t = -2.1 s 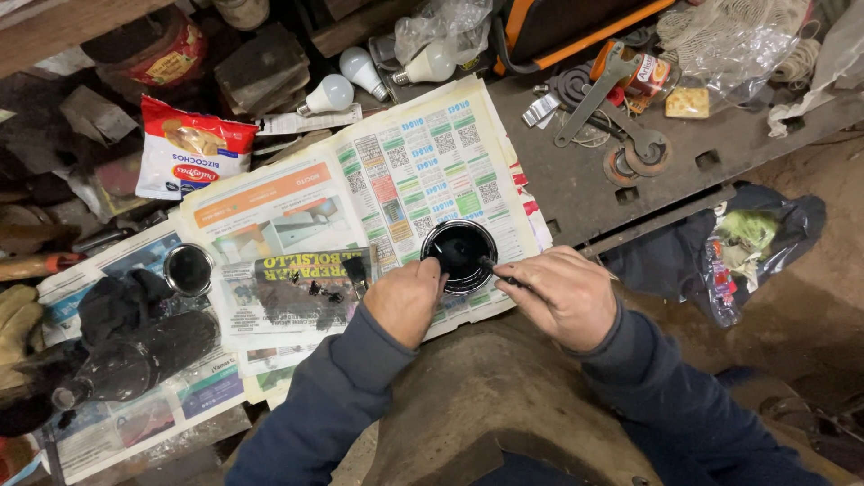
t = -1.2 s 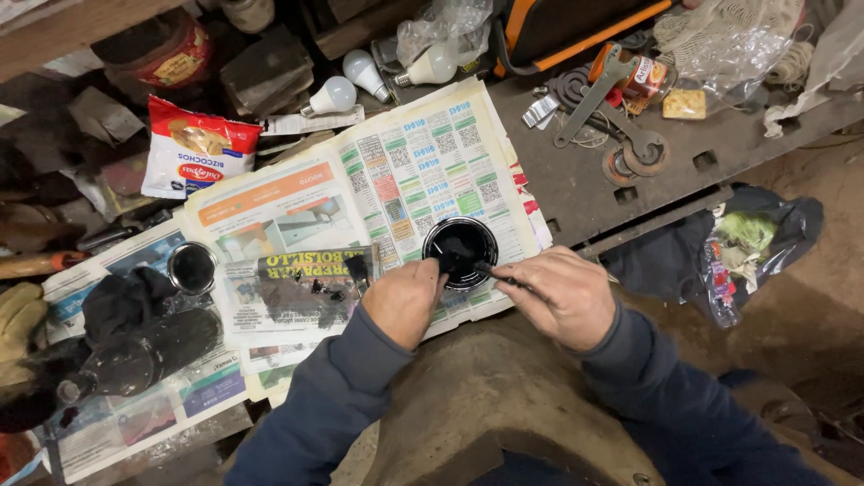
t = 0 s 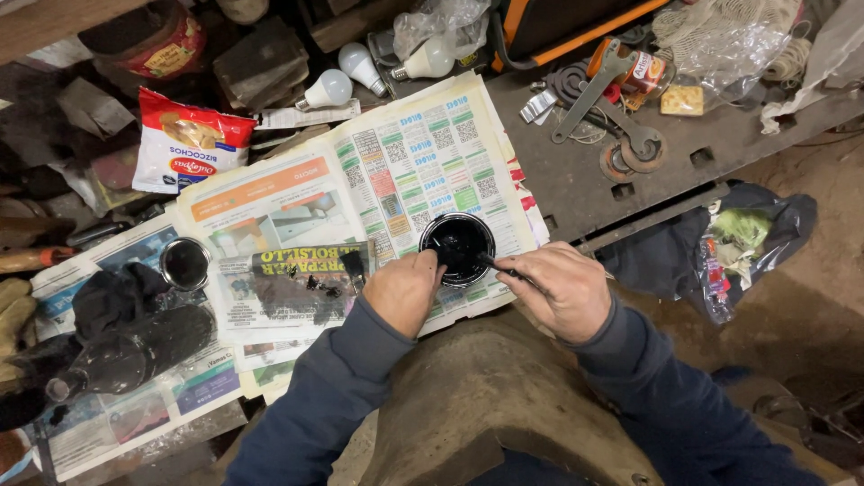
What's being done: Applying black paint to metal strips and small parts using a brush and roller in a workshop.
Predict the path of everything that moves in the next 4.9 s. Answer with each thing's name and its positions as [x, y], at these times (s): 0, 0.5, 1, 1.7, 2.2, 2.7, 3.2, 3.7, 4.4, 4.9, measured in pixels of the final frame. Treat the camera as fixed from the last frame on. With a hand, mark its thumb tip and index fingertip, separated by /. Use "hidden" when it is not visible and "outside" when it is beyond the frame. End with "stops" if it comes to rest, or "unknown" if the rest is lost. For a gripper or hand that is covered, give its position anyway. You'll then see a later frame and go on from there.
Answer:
small black paint roller: [445, 258] [445, 260] [443, 261] [446, 259] [445, 259] [443, 260] [430, 273] [406, 300] outside outside
thin black paintbrush: [514, 274] [521, 266] [518, 271] [514, 269] [519, 274] [535, 275] [525, 256] hidden hidden hidden
left hand: [446, 271]/[428, 271] [444, 275]/[427, 275] [441, 277]/[424, 279] [445, 272]/[430, 273] [443, 277]/[428, 274] [435, 290]/[428, 267] [403, 320]/[396, 297] [365, 353]/[383, 346] outside outside
right hand: [503, 280]/[502, 261] [510, 272]/[513, 255] [508, 276]/[510, 261] [502, 275]/[504, 259] [509, 282]/[512, 265] [532, 284]/[538, 267] [533, 265]/[536, 248] [501, 286]/[526, 242] [466, 422]/[446, 413] [434, 467]/[416, 460]

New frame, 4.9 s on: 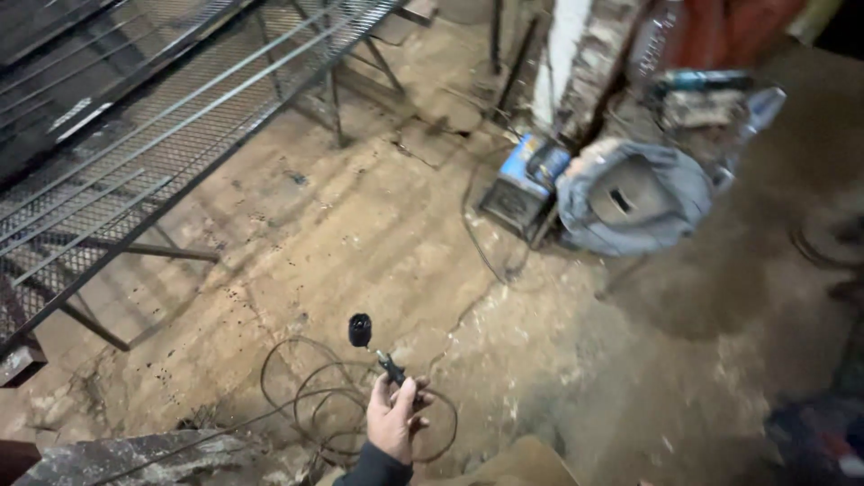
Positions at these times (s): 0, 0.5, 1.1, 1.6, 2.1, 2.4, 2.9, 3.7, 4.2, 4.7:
small black paint roller: [375, 354] [288, 218] [244, 103] [247, 62] outside [323, 2] [334, 7] outside outside outside
long flat metal strip: [169, 115] [169, 115] [169, 115] [169, 115] outside outside outside outside outside outside
left hand: [410, 379]/[406, 371] [324, 229]/[314, 226] [275, 114]/[263, 116] [275, 75]/[262, 78] [329, 7]/[319, 12] [338, 14]/[326, 13] [341, 19]/[328, 16] outside outside outside

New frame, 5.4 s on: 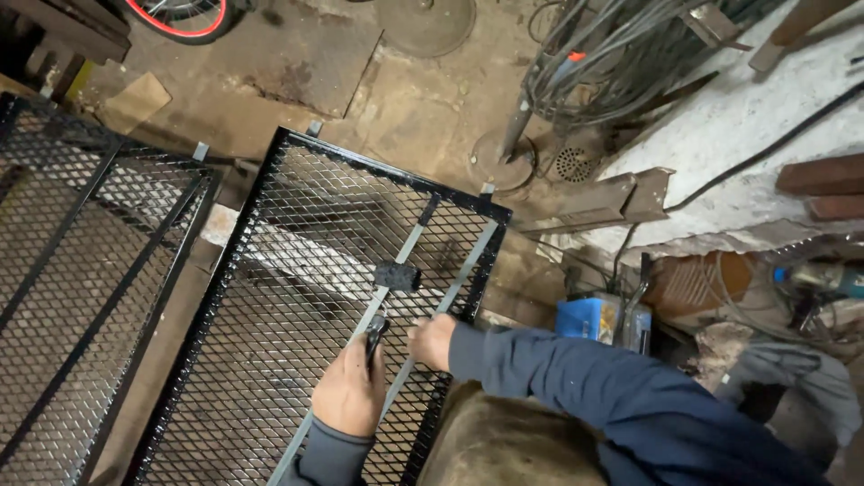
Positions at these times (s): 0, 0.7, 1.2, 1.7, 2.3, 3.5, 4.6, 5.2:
small black paint roller: [383, 302] [426, 281] [476, 246] [430, 282] outside outside outside outside
long flat metal strip: [402, 374] [442, 291] [460, 257] [444, 287] outside outside outside outside
left hand: [379, 346]/[364, 333] [414, 323]/[400, 309] [465, 276]/[454, 269] [426, 329]/[407, 305] outside outside outside outside
right hand: [420, 351]/[422, 350] [410, 346]/[415, 344] [415, 366]/[405, 359] [414, 345]/[409, 336] outside outside outside outside

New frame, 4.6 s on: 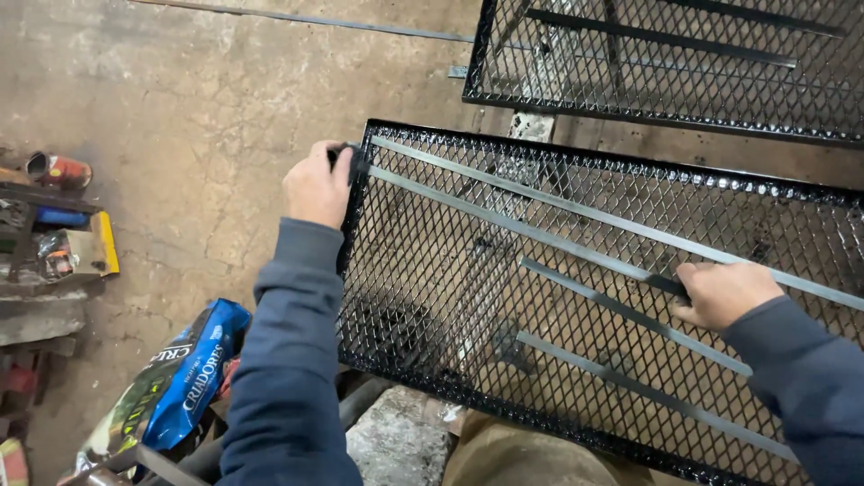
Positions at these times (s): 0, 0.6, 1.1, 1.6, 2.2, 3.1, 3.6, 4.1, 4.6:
small black paint roller: [346, 161] [319, 140] [325, 142] [346, 148] [350, 138] [339, 127] [383, 144] [386, 144] [412, 146]
long flat metal strip: [648, 232] [648, 232] [648, 232] [635, 227] [631, 228] [641, 224] [638, 232] [723, 224] [723, 224]
left hand: [344, 149]/[333, 146] [328, 135]/[317, 134] [323, 133]/[313, 130] [345, 136]/[335, 133] [353, 129]/[343, 126] [341, 115]/[332, 112] [391, 138]/[380, 134] [396, 136]/[386, 135] [425, 139]/[413, 138]
right hand: [674, 307]/[697, 290] [673, 306]/[697, 291] [661, 303]/[683, 286] [662, 267]/[679, 249] [673, 269]/[697, 260] [680, 272]/[709, 264] [662, 270]/[682, 260] [677, 346]/[693, 330] [665, 393]/[681, 384]

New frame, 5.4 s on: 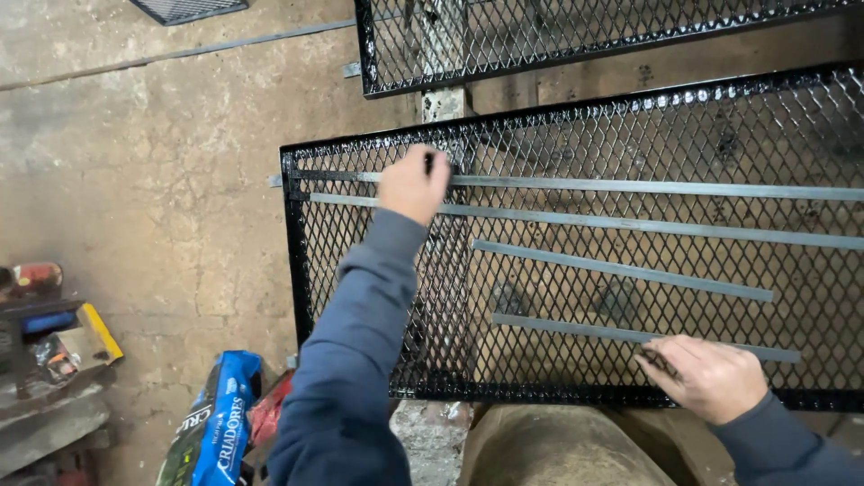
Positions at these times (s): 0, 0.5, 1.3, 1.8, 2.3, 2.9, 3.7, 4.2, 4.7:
small black paint roller: [437, 167] [412, 172] [524, 177] [484, 171] [514, 166] [625, 152] [574, 161] [746, 160] [745, 171]
left hand: [438, 153]/[430, 155] [405, 148]/[401, 151] [493, 156]/[492, 159] [463, 156]/[458, 156] [502, 150]/[485, 151] [601, 148]/[584, 144] [559, 159]/[548, 150] [720, 161]/[701, 151] [717, 166]/[702, 156]
right hand: [641, 359]/[654, 344] [685, 410]/[698, 393] outside outside outside outside outside outside outside

